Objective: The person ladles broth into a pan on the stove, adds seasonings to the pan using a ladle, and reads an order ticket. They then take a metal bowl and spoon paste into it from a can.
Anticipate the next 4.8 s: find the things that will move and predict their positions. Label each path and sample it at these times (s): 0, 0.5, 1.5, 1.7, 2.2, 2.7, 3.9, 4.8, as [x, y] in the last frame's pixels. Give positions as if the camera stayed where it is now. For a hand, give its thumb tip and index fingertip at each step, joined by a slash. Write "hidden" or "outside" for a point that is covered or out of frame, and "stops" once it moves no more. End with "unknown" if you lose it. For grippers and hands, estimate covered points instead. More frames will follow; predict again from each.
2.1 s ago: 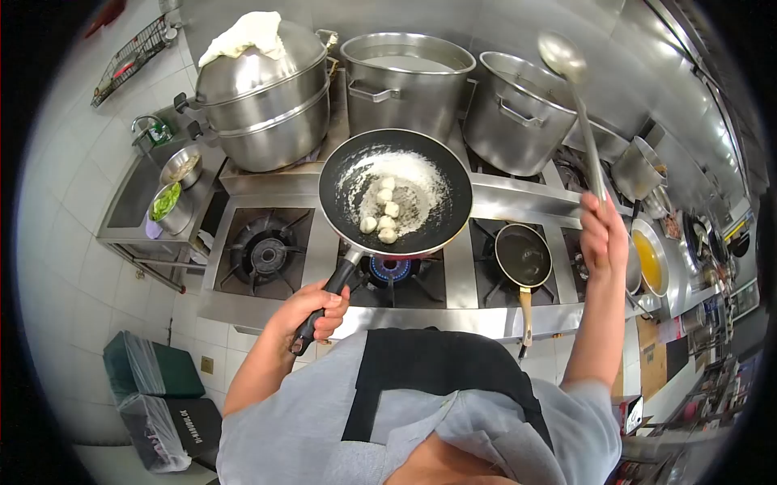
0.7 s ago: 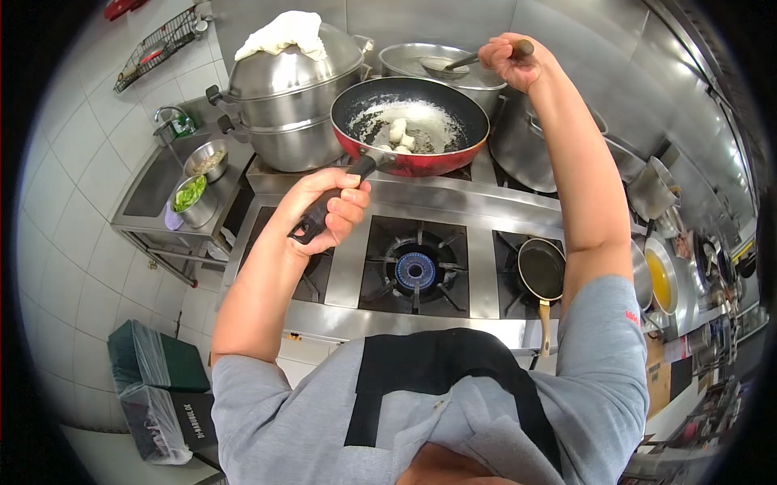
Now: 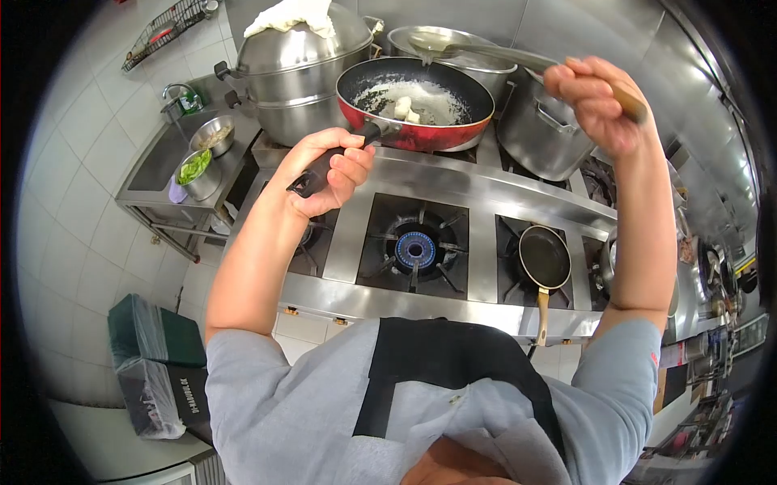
red frying pan with black handle: [415, 104] [414, 106] [413, 104] [413, 104] [414, 104] [414, 106] [406, 105] [417, 216]
long steel ladle with wooden grip: [510, 57] [516, 130] [467, 50] [471, 44] [510, 44] [515, 117] [473, 39] [479, 257]
left hand: [352, 132]/[371, 143] [355, 139]/[373, 148] [346, 139]/[364, 145] [346, 138]/[371, 144] [351, 138]/[372, 144] [356, 138]/[368, 146] [328, 142]/[349, 147] [383, 280]/[391, 281]
right hand: [578, 59]/[576, 70] [574, 199]/[556, 157] [491, 40]/[495, 43] [501, 26]/[499, 31] [562, 32]/[556, 41] [573, 173]/[550, 140] [514, 29]/[509, 35] [524, 315]/[510, 280]

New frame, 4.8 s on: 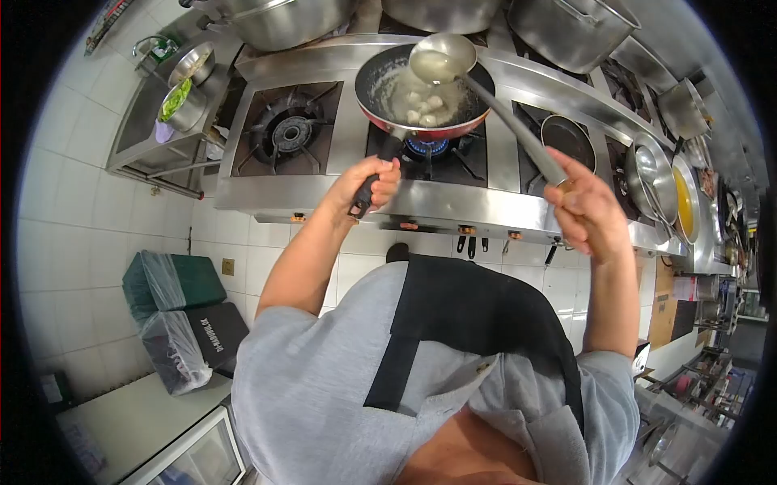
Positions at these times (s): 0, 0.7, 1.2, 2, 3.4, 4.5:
red frying pan with black handle: [424, 93] [429, 116] stops
long steel ladle with wooden grip: [507, 121] [515, 148] [511, 154] outside [528, 96] [498, 139]
left hand: [387, 161]/[397, 162] [392, 190]/[400, 190] [394, 231]/[404, 238] [340, 277]/[337, 275] [376, 226]/[379, 227] [405, 219]/[410, 216]
right hand: [571, 197]/[547, 154] [529, 260]/[541, 212] [542, 262]/[542, 204] outside [620, 144]/[596, 136] [521, 249]/[528, 204]

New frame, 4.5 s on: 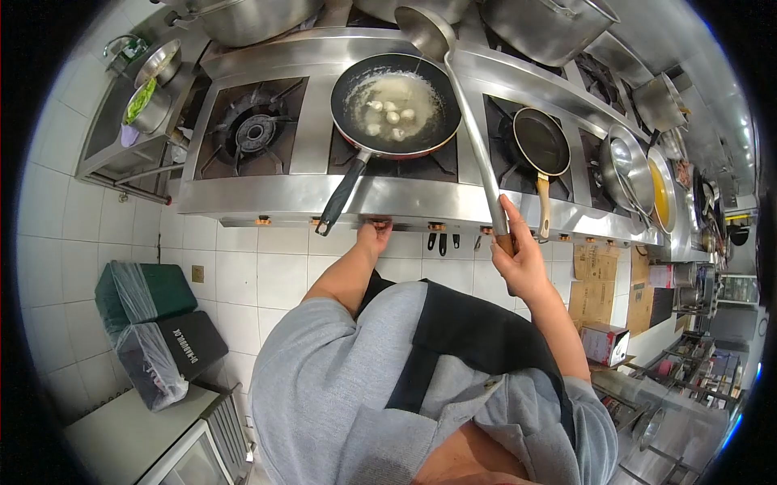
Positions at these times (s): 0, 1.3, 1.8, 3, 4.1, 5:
long steel ladle with wooden grip: [471, 127] [528, 168] [542, 170] [505, 473] outside outside
left hand: [373, 217]/[378, 214] [313, 269]/[321, 274] [406, 272]/[408, 261] [491, 468]/[487, 458] outside outside
right hand: [498, 244]/[505, 195] [538, 224]/[531, 188] [543, 257]/[548, 209] outside outside outside

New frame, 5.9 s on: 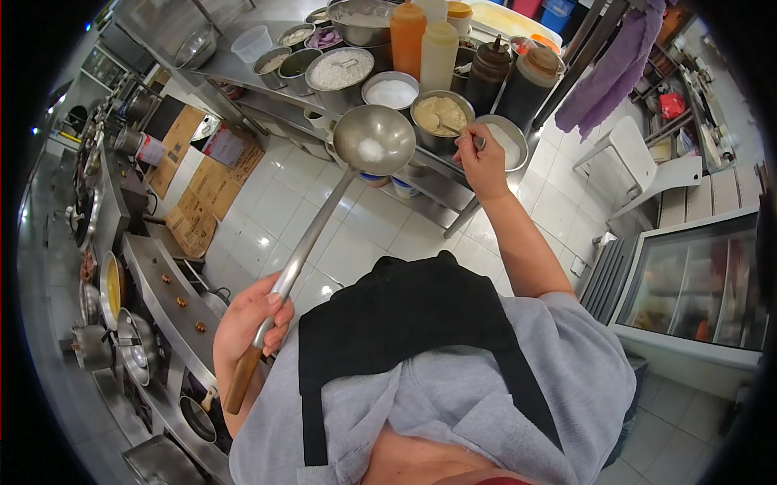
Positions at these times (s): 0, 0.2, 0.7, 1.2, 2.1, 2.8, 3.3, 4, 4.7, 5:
long steel ladle with wooden grip: [313, 230] [315, 234] [322, 227] [297, 234] [289, 232] [297, 232] [299, 233] [295, 227] [274, 240] [232, 312]
small metal spoon: [456, 131] [463, 127] [434, 116] [409, 88] [415, 85] [423, 89] [415, 90] [388, 113] [519, 135] hidden
left hand: [276, 291]/[297, 272] [279, 288]/[300, 271] [289, 273]/[310, 264] [270, 280]/[291, 266] [265, 276]/[286, 262] [277, 271]/[295, 259] [277, 268]/[296, 257] [269, 276]/[290, 271] [263, 279]/[281, 264] [233, 323]/[246, 311]
right hand: [463, 131]/[461, 129] [472, 121]/[468, 123] [460, 109]/[456, 110] [417, 83]/[418, 81] [435, 74]/[433, 78] [442, 76]/[440, 80] [440, 81]/[437, 84] [418, 135]/[411, 127] [523, 117]/[526, 129] [488, 171]/[506, 174]

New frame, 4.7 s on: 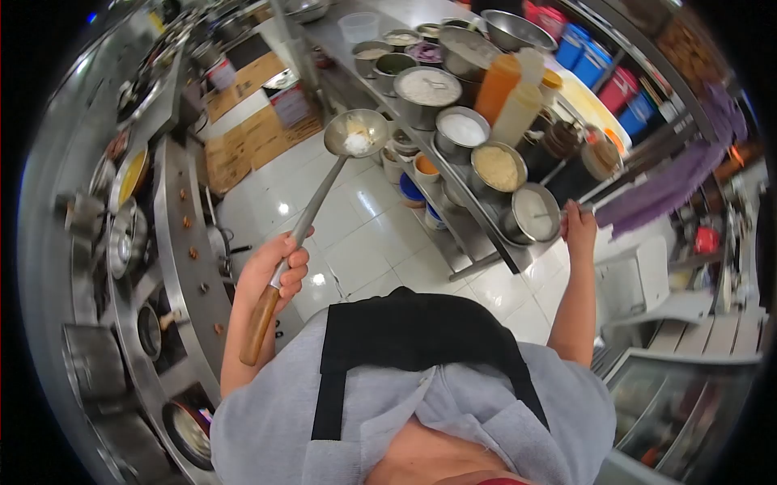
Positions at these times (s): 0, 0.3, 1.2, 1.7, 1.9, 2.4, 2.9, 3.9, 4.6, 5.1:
red frying pan with black handle: [189, 433] [189, 433] [189, 433] [191, 444] [190, 449] [187, 458] [186, 469] [173, 461] hidden hidden
long steel ladle with wooden grip: [313, 206] [244, 249] [181, 441] [179, 439] [190, 457] [183, 439] [193, 460] [188, 443] hidden hidden
left hand: [288, 234]/[309, 230] [240, 259]/[257, 255] [203, 450]/[193, 455] [225, 468]/[231, 464] [227, 471]/[232, 468] [227, 471]/[233, 470] [228, 473]/[235, 471] [290, 413]/[292, 407] [545, 339]/[536, 343] [651, 259]/[652, 246]
right hand: [568, 199]/[566, 210] [518, 233]/[533, 242] [198, 440]/[198, 433] [197, 436]/[195, 428] [192, 450]/[200, 448] [200, 435]/[189, 425] [198, 457]/[202, 453] [208, 432]/[195, 425] [564, 369]/[557, 371] [620, 301]/[617, 298]

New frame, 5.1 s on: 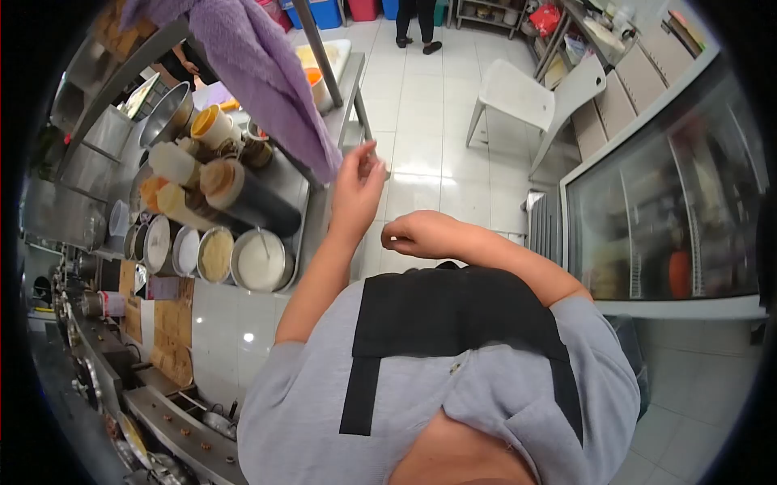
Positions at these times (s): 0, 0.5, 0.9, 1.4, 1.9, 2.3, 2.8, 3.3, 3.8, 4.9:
left hand: [380, 163]/[373, 144] outside outside outside outside outside outside/[276, 1] [283, 6]/[288, 11] [293, 20]/[308, 18] unknown
right hand: [396, 243]/[393, 241] [471, 156]/[470, 158] [446, 70]/[443, 73] [408, 24]/[407, 31] [377, 7]/[378, 13] outside outside [295, 0]/[295, 4] [259, 7]/[258, 11] [210, 35]/[210, 40]

